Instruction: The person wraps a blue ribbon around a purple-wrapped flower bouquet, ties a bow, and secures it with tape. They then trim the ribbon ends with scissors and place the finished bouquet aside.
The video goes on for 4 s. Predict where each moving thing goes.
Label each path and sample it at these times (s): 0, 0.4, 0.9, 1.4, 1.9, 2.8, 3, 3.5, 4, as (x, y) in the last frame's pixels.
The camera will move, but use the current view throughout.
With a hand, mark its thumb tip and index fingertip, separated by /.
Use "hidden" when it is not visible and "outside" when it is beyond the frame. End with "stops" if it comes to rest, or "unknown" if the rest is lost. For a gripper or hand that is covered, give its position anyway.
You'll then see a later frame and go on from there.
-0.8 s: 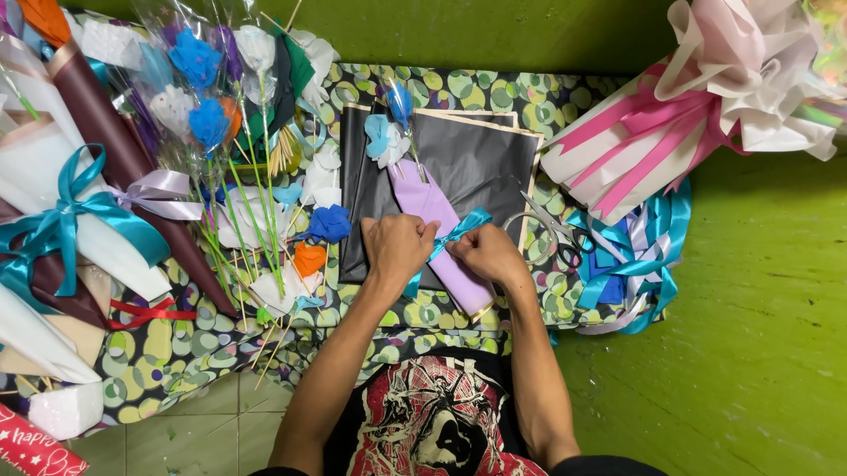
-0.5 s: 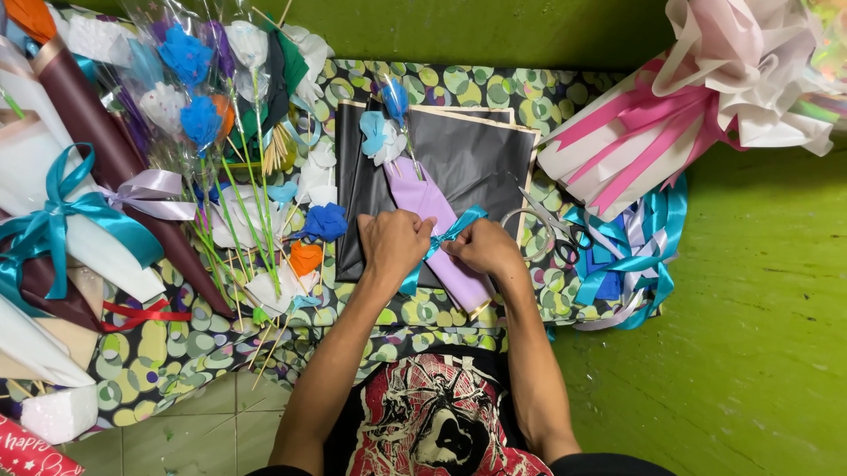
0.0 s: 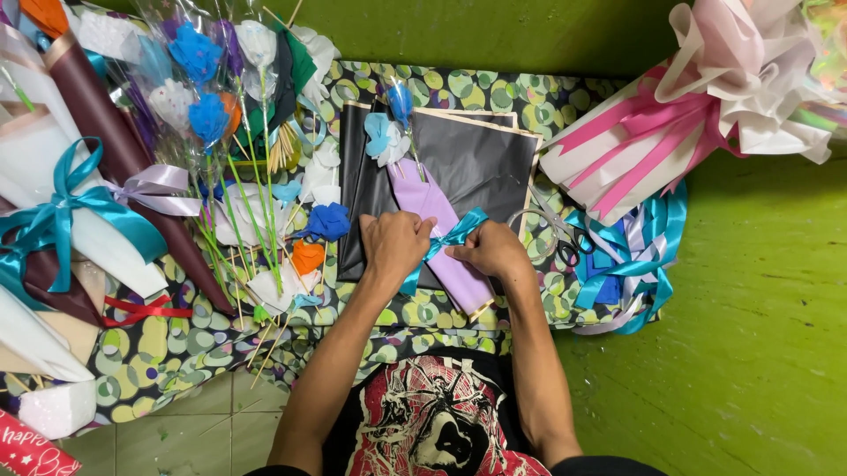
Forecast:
purple-wrapped flower bouquet: (427, 210) (427, 210) (427, 210) (427, 210) (431, 208) (426, 194) stops
teal blue satin ribbon: (441, 241) (445, 240) (443, 240) (445, 239) (456, 240) (471, 231) (470, 233) (457, 233) (456, 232)
left hand: (430, 221)/(414, 247) (419, 215)/(413, 242) (416, 265)/(402, 215) (431, 269)/(412, 239) (444, 280)/(434, 227) (466, 224)/(461, 222) (462, 213)/(458, 214) (452, 209)/(446, 214) (446, 208)/(443, 211)
right hand: (455, 253)/(468, 262) (453, 258)/(467, 258) (472, 246)/(477, 236) (471, 243)/(477, 237) (443, 255)/(465, 258) (456, 260)/(462, 254) (456, 260)/(462, 255) (456, 259)/(464, 260) (459, 261)/(449, 253)

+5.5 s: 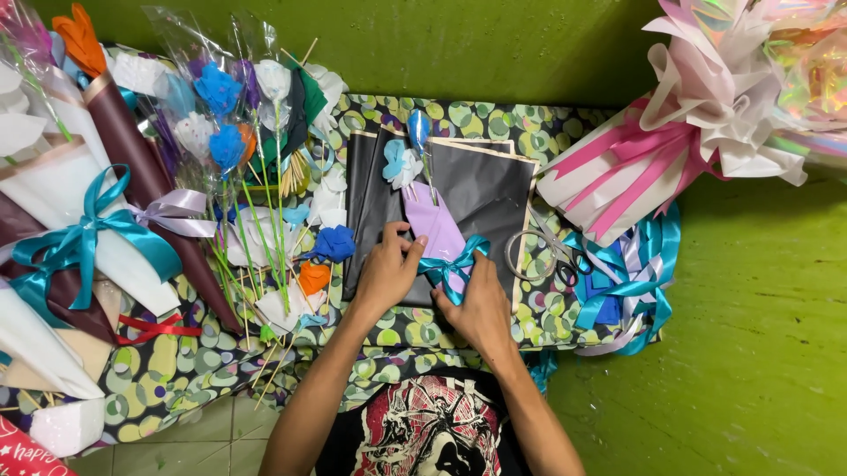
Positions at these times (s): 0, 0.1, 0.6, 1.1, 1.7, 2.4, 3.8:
purple-wrapped flower bouquet: (433, 227) (436, 224) (427, 217) (424, 219) (440, 209) (405, 196) hidden
left hand: (423, 236)/(408, 230) (420, 239)/(408, 230) (462, 262)/(439, 223) (409, 236)/(411, 203) (414, 202)/(386, 181) (438, 231)/(450, 212) unknown
right hand: (436, 293)/(473, 252) (441, 295)/(477, 253) (431, 295)/(466, 251) (436, 296)/(467, 257) (439, 278)/(494, 258) (420, 285)/(435, 276) (399, 294)/(402, 275)

